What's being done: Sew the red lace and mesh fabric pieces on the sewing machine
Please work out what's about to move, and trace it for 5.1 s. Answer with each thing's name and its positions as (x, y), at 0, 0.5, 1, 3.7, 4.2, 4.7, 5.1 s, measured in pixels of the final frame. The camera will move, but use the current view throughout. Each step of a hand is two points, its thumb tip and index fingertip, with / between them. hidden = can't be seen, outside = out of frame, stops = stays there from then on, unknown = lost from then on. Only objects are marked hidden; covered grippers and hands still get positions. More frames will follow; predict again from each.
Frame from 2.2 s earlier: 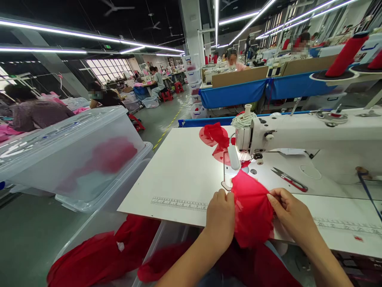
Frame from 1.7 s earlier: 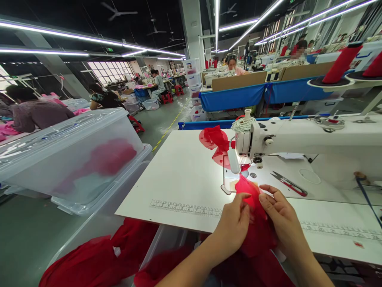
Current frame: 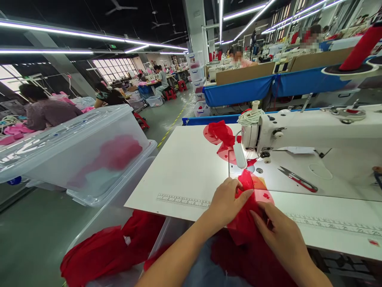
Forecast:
red lace and mesh fabric piece: (251, 206) (252, 210) (253, 209) (246, 189) (251, 196) (256, 205) (262, 212)
red and black thread snips: (298, 179) hidden hidden (318, 194) stops
left hand: (248, 189)/(242, 195) (240, 191)/(234, 200) (240, 195)/(233, 205) (254, 205)/(255, 206) unknown

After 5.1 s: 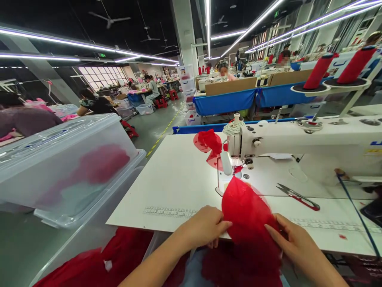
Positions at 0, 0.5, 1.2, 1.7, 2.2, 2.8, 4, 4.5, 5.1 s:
red lace and mesh fabric piece: (249, 217) (238, 217) (252, 215) (249, 217) (250, 212) (251, 211) (252, 213) (251, 212) (251, 205)
left hand: (231, 220)/(220, 229) (247, 192)/(232, 196) (232, 195)/(240, 193) (225, 185)/(222, 190) (224, 184)/(231, 185) (222, 183)/(230, 184) (224, 180)/(230, 182) (226, 179)/(229, 182) (242, 194)/(234, 186)
right hand: (265, 221)/(273, 235) (246, 208)/(242, 210) (264, 189)/(261, 184) (245, 191)/(234, 188) (252, 188)/(235, 183) (253, 186)/(238, 182) (251, 185)/(237, 180) (243, 182)/(236, 179) (252, 183)/(240, 181)

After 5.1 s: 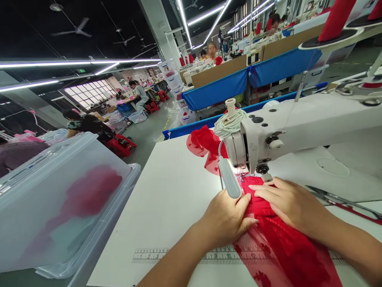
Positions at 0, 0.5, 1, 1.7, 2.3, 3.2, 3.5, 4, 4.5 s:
red lace and mesh fabric piece: (279, 235) (280, 237) (282, 235) (278, 235) (279, 235) (276, 230) (275, 226) (274, 224) (255, 200)
left hand: (263, 220)/(248, 201) (269, 240)/(250, 198) (262, 228)/(247, 190) (260, 219)/(247, 194) (261, 229)/(249, 197) (259, 220)/(246, 190) (255, 217)/(245, 187) (256, 246)/(252, 252) (250, 219)/(247, 226)
right hand: (273, 196)/(254, 193) (277, 195)/(255, 191) (272, 192)/(253, 188) (265, 202)/(253, 202) (271, 201)/(256, 203) (268, 192)/(255, 194) (266, 191)/(253, 191) (299, 221)/(267, 221) (274, 210)/(271, 215)

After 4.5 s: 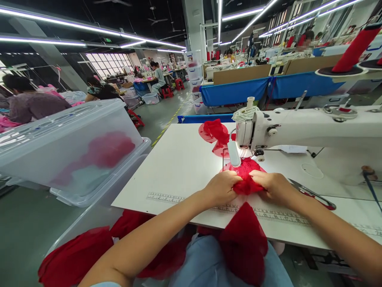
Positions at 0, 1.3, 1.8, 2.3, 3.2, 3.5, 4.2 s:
red lace and mesh fabric piece: (246, 177) (255, 169) (256, 167) (255, 175) (252, 186) (251, 185) (251, 188)
left hand: (239, 187)/(235, 192) (234, 170)/(230, 165) (236, 170)/(231, 165) (232, 174)/(232, 178) (230, 176)/(231, 181) (233, 171)/(233, 180) (232, 176)/(235, 183)

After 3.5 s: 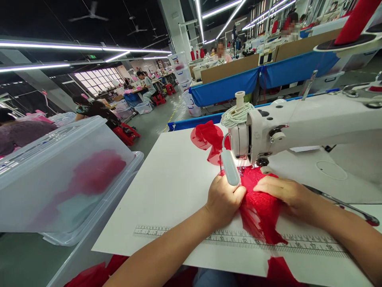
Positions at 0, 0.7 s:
right hand: (266, 195)/(256, 201) (262, 194)/(264, 204)

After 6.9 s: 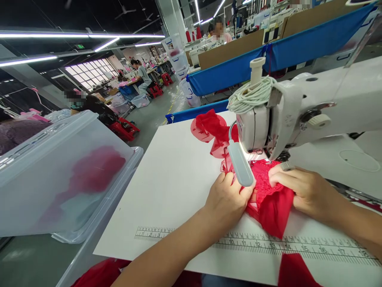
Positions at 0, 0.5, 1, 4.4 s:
red lace and mesh fabric piece: (267, 194) (269, 193) (268, 194) (273, 177)
left hand: (248, 188)/(250, 183) (245, 188)/(255, 179) (245, 188)/(253, 180) (255, 184)/(245, 188)

